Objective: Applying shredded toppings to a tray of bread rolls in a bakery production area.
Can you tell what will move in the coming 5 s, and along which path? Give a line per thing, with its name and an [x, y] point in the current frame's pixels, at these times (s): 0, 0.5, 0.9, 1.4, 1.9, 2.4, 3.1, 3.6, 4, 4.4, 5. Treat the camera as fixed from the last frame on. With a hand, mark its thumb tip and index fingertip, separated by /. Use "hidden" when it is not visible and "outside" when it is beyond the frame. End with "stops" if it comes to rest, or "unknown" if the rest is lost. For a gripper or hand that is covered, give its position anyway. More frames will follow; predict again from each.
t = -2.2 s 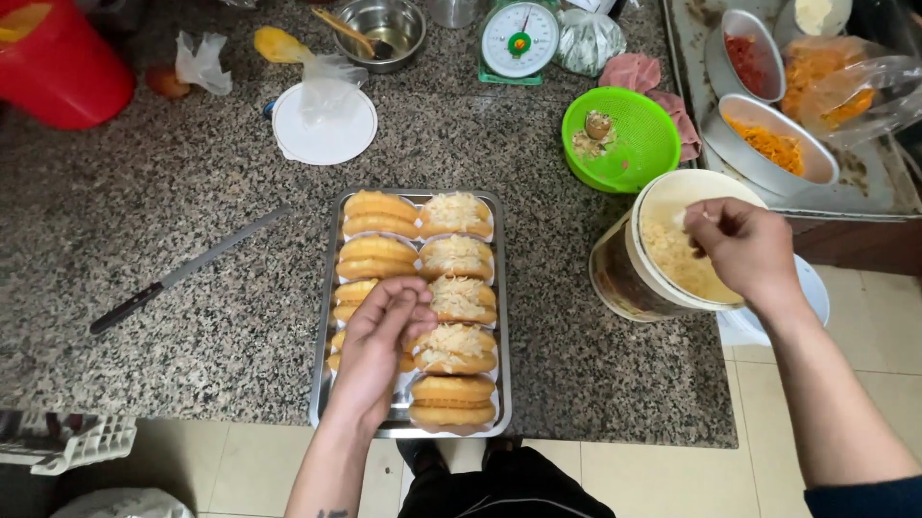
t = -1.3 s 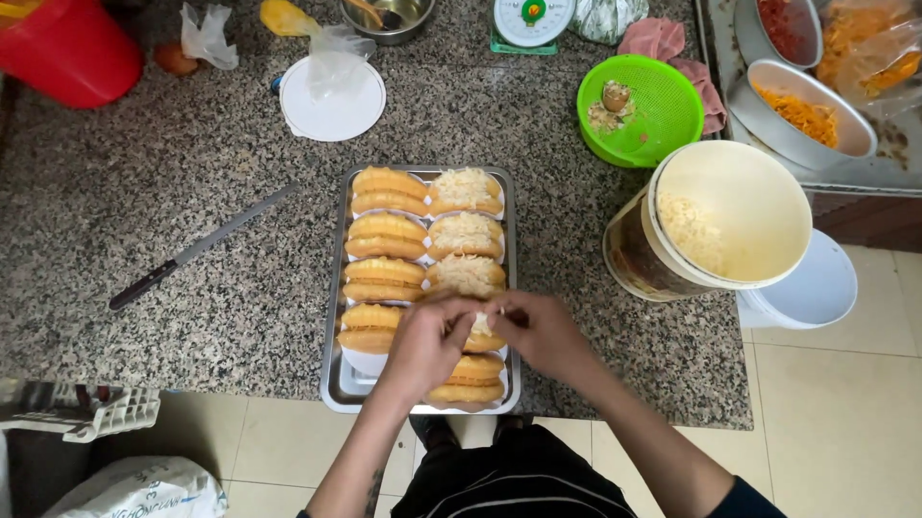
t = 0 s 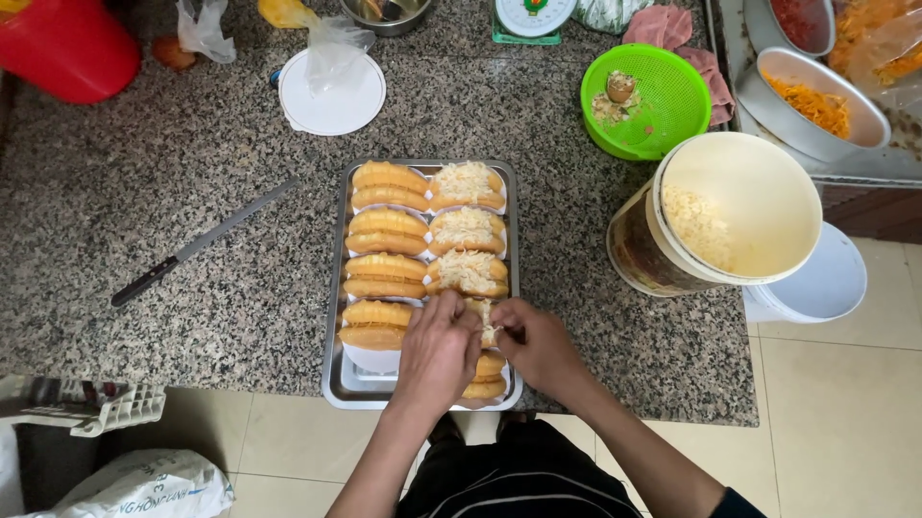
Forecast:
left hand: [476, 337]/[472, 337] [479, 337]/[473, 339] [443, 331]/[454, 326] [466, 341]/[464, 343] [460, 340]/[460, 344] [442, 361]/[454, 335] [417, 359]/[459, 327] [456, 344]/[473, 318] [465, 339]/[475, 312] [469, 342]/[480, 314] [501, 334]/[508, 313]
right hand: [499, 335]/[493, 318] [508, 329]/[501, 314] [525, 318]/[508, 312] [507, 337]/[486, 330] [507, 329]/[492, 317] [474, 314]/[466, 306] [516, 296]/[499, 289] [763, 168]/[741, 166] [712, 211]/[688, 191] [712, 209]/[689, 217] [724, 200]/[704, 204]

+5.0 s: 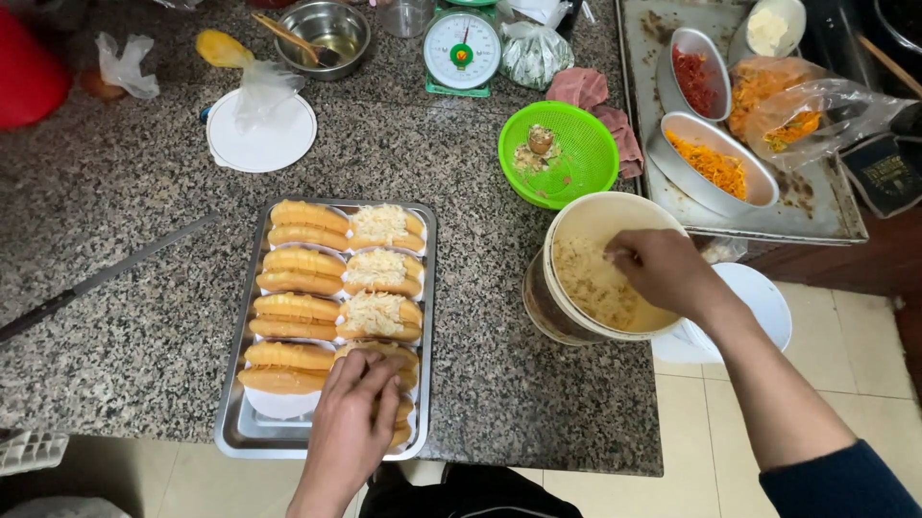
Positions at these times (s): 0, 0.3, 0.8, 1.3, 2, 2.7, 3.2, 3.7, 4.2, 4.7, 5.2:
pinch of pale shredded topping: [614, 256] [630, 236] [599, 266] [348, 373] [348, 423] [349, 428] [360, 428] [364, 431] [363, 431] [366, 432] hidden
left hand: [395, 383]/[406, 361] [392, 379]/[407, 356] [372, 377]/[387, 334] [342, 396]/[342, 359] [333, 429]/[341, 426] [297, 448]/[332, 420] [310, 454]/[342, 425] [350, 427]/[349, 429] [326, 438]/[345, 421] [332, 458]/[355, 428] [362, 443]/[371, 434]
right hand: [622, 254]/[608, 257] [638, 235]/[626, 229] [601, 263]/[590, 252] [361, 372]/[365, 353] [364, 425]/[360, 411] [376, 431]/[374, 417] [379, 435]/[377, 418] [377, 430]/[374, 414] [387, 433]/[379, 422] [419, 409]/[407, 397] [628, 251]/[620, 243]

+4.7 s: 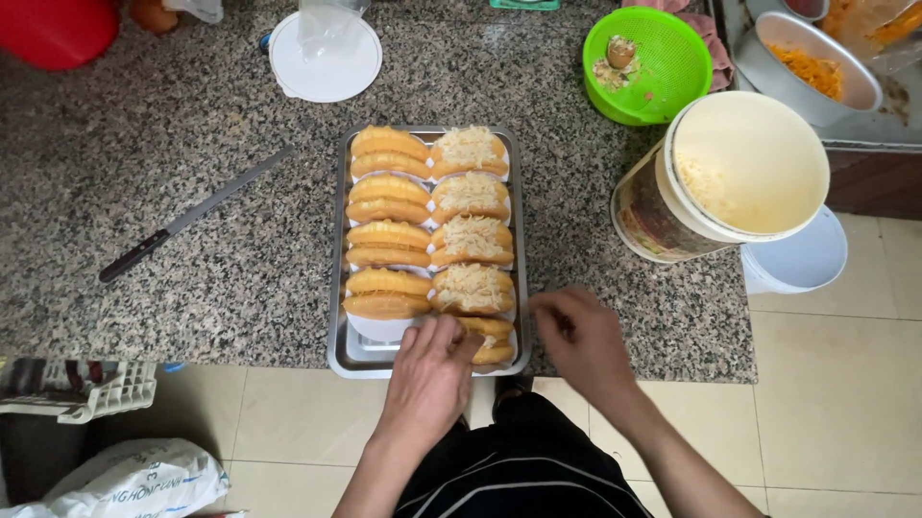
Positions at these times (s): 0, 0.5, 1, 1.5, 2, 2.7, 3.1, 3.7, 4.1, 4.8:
pinch of pale shredded topping: hidden hidden [720, 136] [746, 128] [730, 147] [469, 283] [457, 329] stops
left hand: [455, 366]/[476, 338] [483, 351]/[488, 344] [474, 334]/[491, 305] [500, 308]/[520, 284] [535, 279]/[548, 238] [465, 288]/[475, 265] [448, 331]/[457, 312] [448, 332]/[460, 323] [439, 341]/[452, 322] [443, 337]/[452, 331]
right hand: [542, 315]/[527, 305] [749, 148]/[737, 142] [732, 134]/[717, 128] [755, 119]/[747, 118] [746, 135]/[738, 133] [469, 301]/[469, 274] [467, 331]/[463, 317] [481, 331]/[482, 325] [482, 328]/[484, 326] [479, 334]/[479, 320]

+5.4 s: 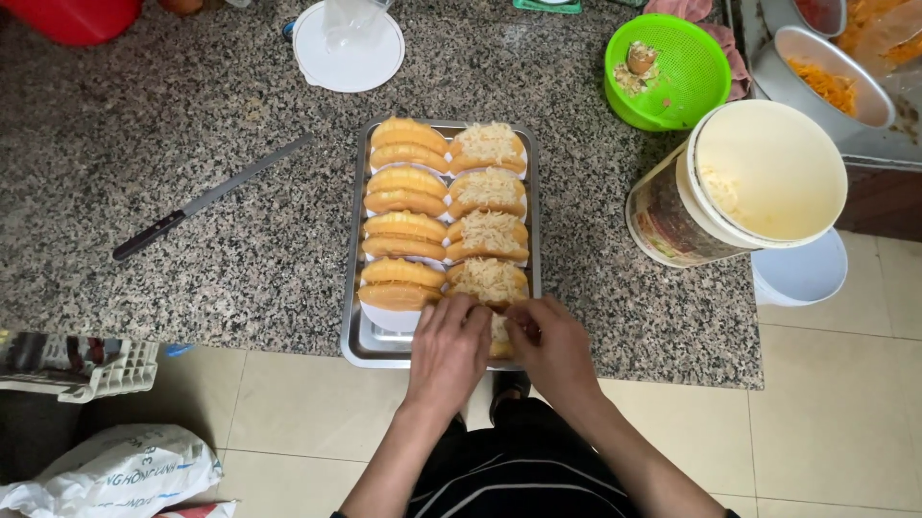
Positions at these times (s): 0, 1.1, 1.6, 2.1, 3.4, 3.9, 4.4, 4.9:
pinch of pale shredded topping: hidden hidden hidden hidden [738, 148] [767, 138] [699, 176] [491, 290]
left hand: [483, 321]/[488, 321] [463, 356]/[480, 328] [472, 349]/[480, 325] [476, 350]/[482, 325] [515, 310]/[508, 289] [522, 305]/[520, 280] [538, 253]/[544, 220] [488, 294]/[494, 262]
right hand: [511, 324]/[511, 315] [522, 318]/[532, 324] [512, 319]/[526, 323] [553, 299]/[558, 303] [740, 148]/[722, 143] [763, 134]/[757, 136] [721, 169]/[716, 159] [503, 286]/[500, 274]

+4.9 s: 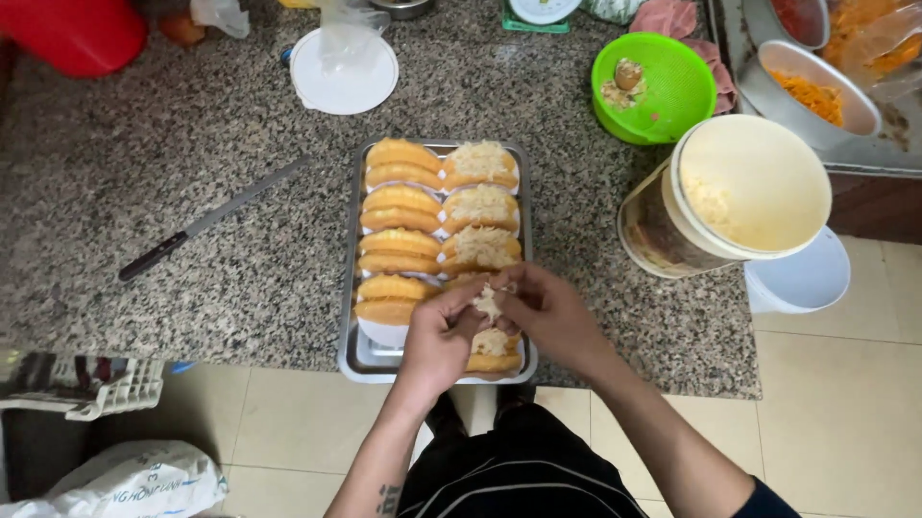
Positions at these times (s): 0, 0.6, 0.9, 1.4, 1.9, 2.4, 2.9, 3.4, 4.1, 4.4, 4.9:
pinch of pale shredded topping: [487, 302] [472, 337] [478, 342] [474, 343] [474, 342] [483, 341] [494, 340] [498, 339] [490, 340] stops
left hand: [483, 306]/[489, 275] [452, 343]/[466, 329] [453, 360]/[461, 353] [442, 354]/[455, 342] [451, 358]/[452, 355] [469, 364]/[469, 363] [484, 359]/[481, 359] [491, 363]/[487, 368] [465, 383]/[479, 359] [454, 390]/[470, 360] [471, 378]/[484, 335]
right hand: [498, 298]/[495, 286] [476, 347]/[470, 333] [485, 363]/[482, 346] [487, 367]/[486, 349] [484, 363]/[477, 349] [498, 363]/[492, 346] [509, 366]/[506, 355] [507, 366]/[506, 355] [526, 343]/[536, 335] [653, 246]/[644, 248] [711, 212]/[719, 205]

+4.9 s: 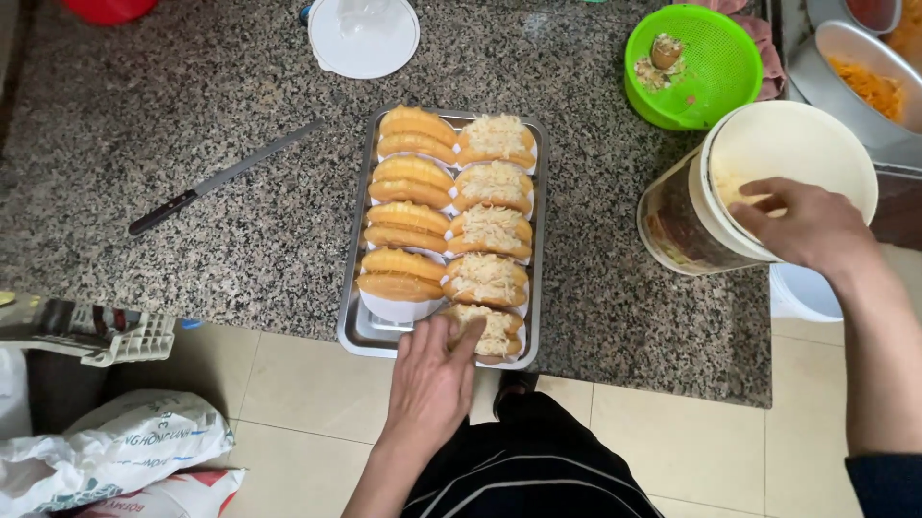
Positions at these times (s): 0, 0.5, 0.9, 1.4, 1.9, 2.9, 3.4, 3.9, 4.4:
pinch of pale shredded topping: hidden hidden [716, 184] [751, 158] [777, 153] [800, 120] [539, 62] [479, 76] [475, 86]
left hand: [464, 360]/[481, 317] [425, 340]/[430, 311] [371, 317]/[374, 297] [341, 232]/[349, 238] [392, 199]/[395, 198] [403, 146]/[406, 138] [514, 65]/[518, 37] [461, 67]/[467, 63] [454, 75]/[462, 71]
right hand: [735, 206]/[745, 199] [703, 188]/[708, 202] [717, 190]/[710, 189] [762, 160]/[743, 159] [777, 148]/[773, 154] [803, 126]/[801, 114] [553, 86]/[556, 76] [486, 87]/[491, 81] [488, 96]/[491, 91]

